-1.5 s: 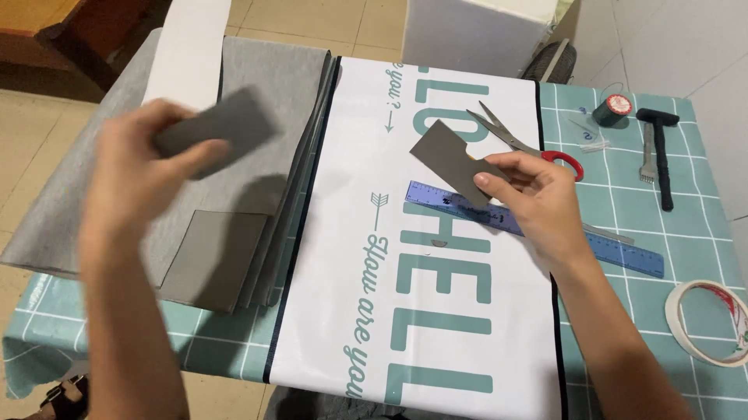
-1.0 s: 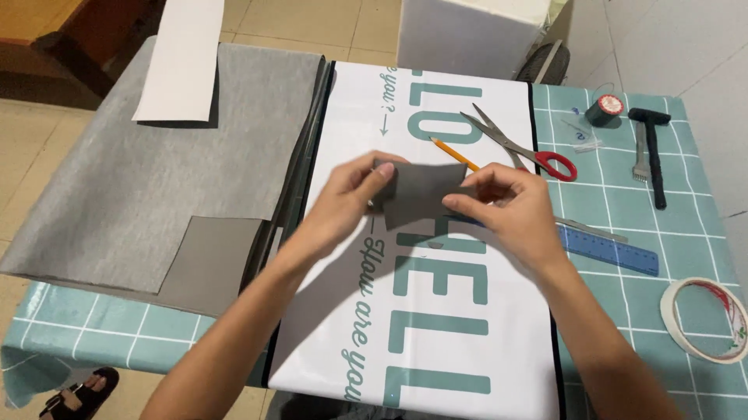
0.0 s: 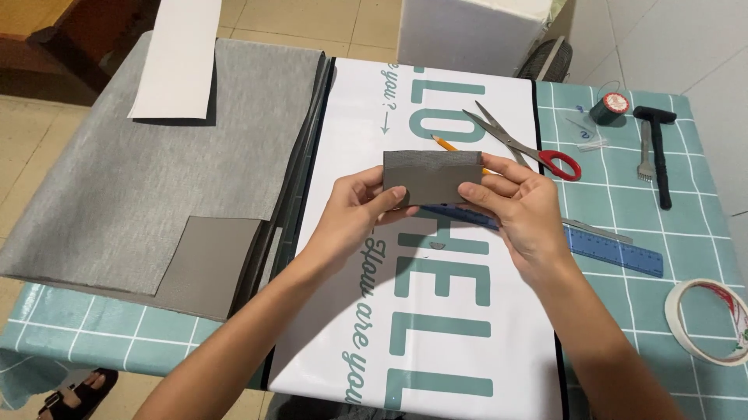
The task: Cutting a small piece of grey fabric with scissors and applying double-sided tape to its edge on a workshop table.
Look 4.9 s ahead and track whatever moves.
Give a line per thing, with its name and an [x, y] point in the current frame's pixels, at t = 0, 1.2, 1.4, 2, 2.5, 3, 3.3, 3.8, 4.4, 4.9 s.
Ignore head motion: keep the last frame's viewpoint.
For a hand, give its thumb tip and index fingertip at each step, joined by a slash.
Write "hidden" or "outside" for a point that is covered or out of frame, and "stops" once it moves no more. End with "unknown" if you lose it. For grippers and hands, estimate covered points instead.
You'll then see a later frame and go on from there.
plain grey fabric rectangle: [432, 170] [434, 174] [434, 174] [432, 177] [430, 177] [427, 180] [427, 181] [427, 181] [386, 136] [395, 143]
notched grey fabric piece: [432, 187] [434, 190] [433, 190] [432, 193] [430, 193] [427, 196] [426, 196] [427, 197] [393, 156] [401, 161]
left hand: [407, 188]/[421, 174] [394, 188]/[409, 188] [398, 185]/[413, 185] [402, 198]/[407, 187] [401, 201]/[404, 187] [408, 205]/[407, 186] [405, 206]/[405, 187] [412, 207]/[410, 185] [381, 165]/[376, 144] [384, 168]/[386, 156]
right hand: [463, 187]/[473, 158] [467, 182]/[472, 172] [467, 184]/[472, 174] [465, 184]/[470, 174] [463, 186]/[469, 175] [461, 188]/[465, 177] [461, 190]/[465, 180] [462, 188]/[465, 178] [445, 250]/[441, 247] [481, 226]/[478, 238]

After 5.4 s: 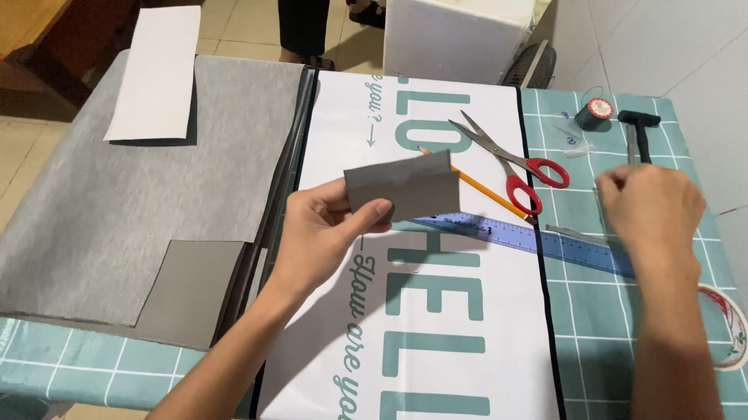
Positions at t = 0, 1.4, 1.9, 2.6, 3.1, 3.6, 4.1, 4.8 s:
plain grey fabric rectangle: [399, 178] [413, 243] [414, 243] stops
notched grey fabric piece: [404, 198] [415, 256] stops
left hand: [387, 206]/[390, 186] [374, 272]/[378, 239] [378, 276]/[378, 244] [385, 263]/[385, 228] [379, 281]/[381, 242] [381, 271]/[383, 244] [382, 270]/[386, 243] [367, 249]/[375, 245]
right hand: [612, 179]/[605, 186] [456, 261]/[445, 234] [456, 259]/[446, 233] [479, 232]/[477, 211] [455, 258]/[448, 234] [456, 254]/[449, 232] [460, 252]/[451, 234] [457, 258]/[449, 229]

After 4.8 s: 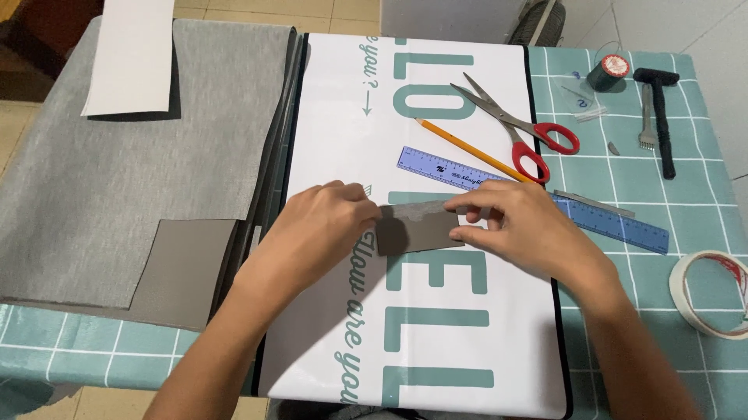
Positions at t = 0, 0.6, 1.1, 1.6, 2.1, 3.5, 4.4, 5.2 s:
plain grey fabric rectangle: [417, 220] [418, 220] [417, 220] [419, 219] [419, 215] [402, 233] stops
notched grey fabric piece: [418, 233] [418, 234] [418, 234] [420, 234] [423, 231] [348, 195] stops
white double-sided tape roll: [713, 294] [713, 294] [713, 294] [713, 294] [713, 294] hidden [445, 202] [423, 214]
left hand: [363, 224]/[372, 220] [370, 224]/[373, 214] [373, 221]/[378, 207] [396, 252]/[407, 239] [396, 255]/[419, 247] [359, 171]/[359, 153] [433, 249]/[413, 142] [445, 269]/[417, 147]

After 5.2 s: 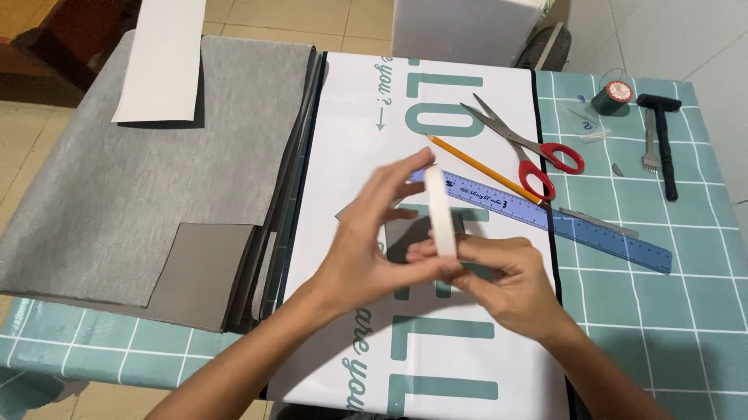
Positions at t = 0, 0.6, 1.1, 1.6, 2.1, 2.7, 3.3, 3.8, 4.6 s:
white double-sided tape roll: [441, 219] [450, 229] [470, 213] [462, 228] [456, 229] [456, 228] [476, 200] [483, 202] [485, 201]
left hand: [457, 274]/[433, 159] [462, 283]/[446, 164] [462, 289]/[441, 150] [449, 274]/[437, 158] [453, 274]/[453, 174] [466, 285]/[445, 166] [449, 224]/[448, 206] [445, 223]/[441, 212] [446, 223]/[437, 216]
right hand: [442, 274]/[423, 246] [455, 277]/[425, 257] [480, 238]/[449, 201] [477, 256]/[438, 221] [463, 262]/[431, 232] [481, 246]/[442, 210] [452, 249]/[458, 210] [450, 242]/[458, 209] [449, 243]/[459, 211]

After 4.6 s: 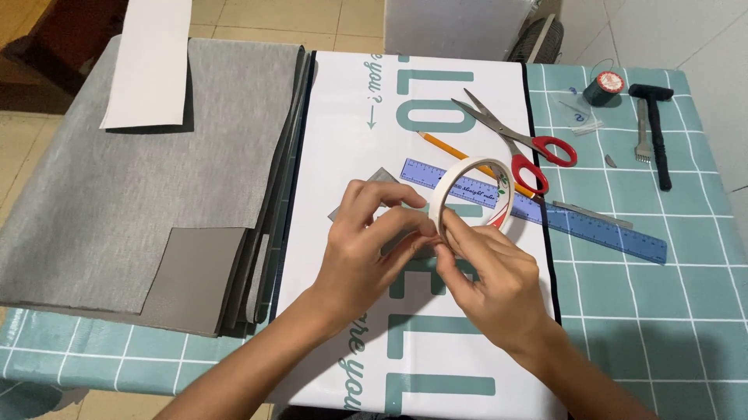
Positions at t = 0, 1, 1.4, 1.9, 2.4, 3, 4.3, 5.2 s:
white double-sided tape roll: [472, 203] [459, 202] [465, 197] [422, 208] [405, 203] [366, 225] hidden hidden
left hand: [436, 225]/[427, 218] [426, 228]/[417, 231] [453, 259]/[443, 221] [432, 246]/[441, 226] [428, 232]/[428, 213] [406, 229]/[396, 218] [466, 175]/[482, 181] [459, 210]/[456, 197]
right hand: [441, 244]/[450, 211] [443, 248]/[445, 212] [463, 233]/[463, 209] [455, 232]/[469, 197] [473, 216]/[475, 214] [463, 228]/[461, 230] [475, 256]/[477, 257] [461, 251]/[468, 263]

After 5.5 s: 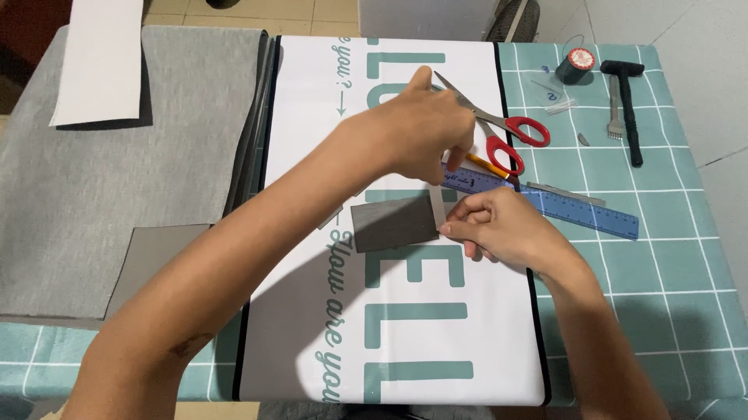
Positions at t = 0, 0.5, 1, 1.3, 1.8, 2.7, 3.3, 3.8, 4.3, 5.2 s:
white double-sided tape roll: hidden hidden hidden hidden [430, 115] [446, 114] hidden hidden hidden [453, 123]
left hand: [429, 167]/[436, 175] [437, 185]/[447, 169] [429, 183]/[455, 170] [427, 173]/[456, 164] [431, 155]/[447, 153] [435, 153]/[441, 144] [439, 157]/[479, 142] [446, 165]/[473, 159] [442, 160]/[476, 157] [433, 139]/[446, 108]
right hand: [440, 230]/[446, 239] [440, 229]/[445, 246] [441, 233]/[445, 248] [448, 229]/[444, 238] [451, 207]/[466, 221] [461, 197]/[457, 169] [455, 220]/[463, 193] [445, 233]/[470, 200] [446, 231]/[466, 200] [507, 156]/[521, 130]

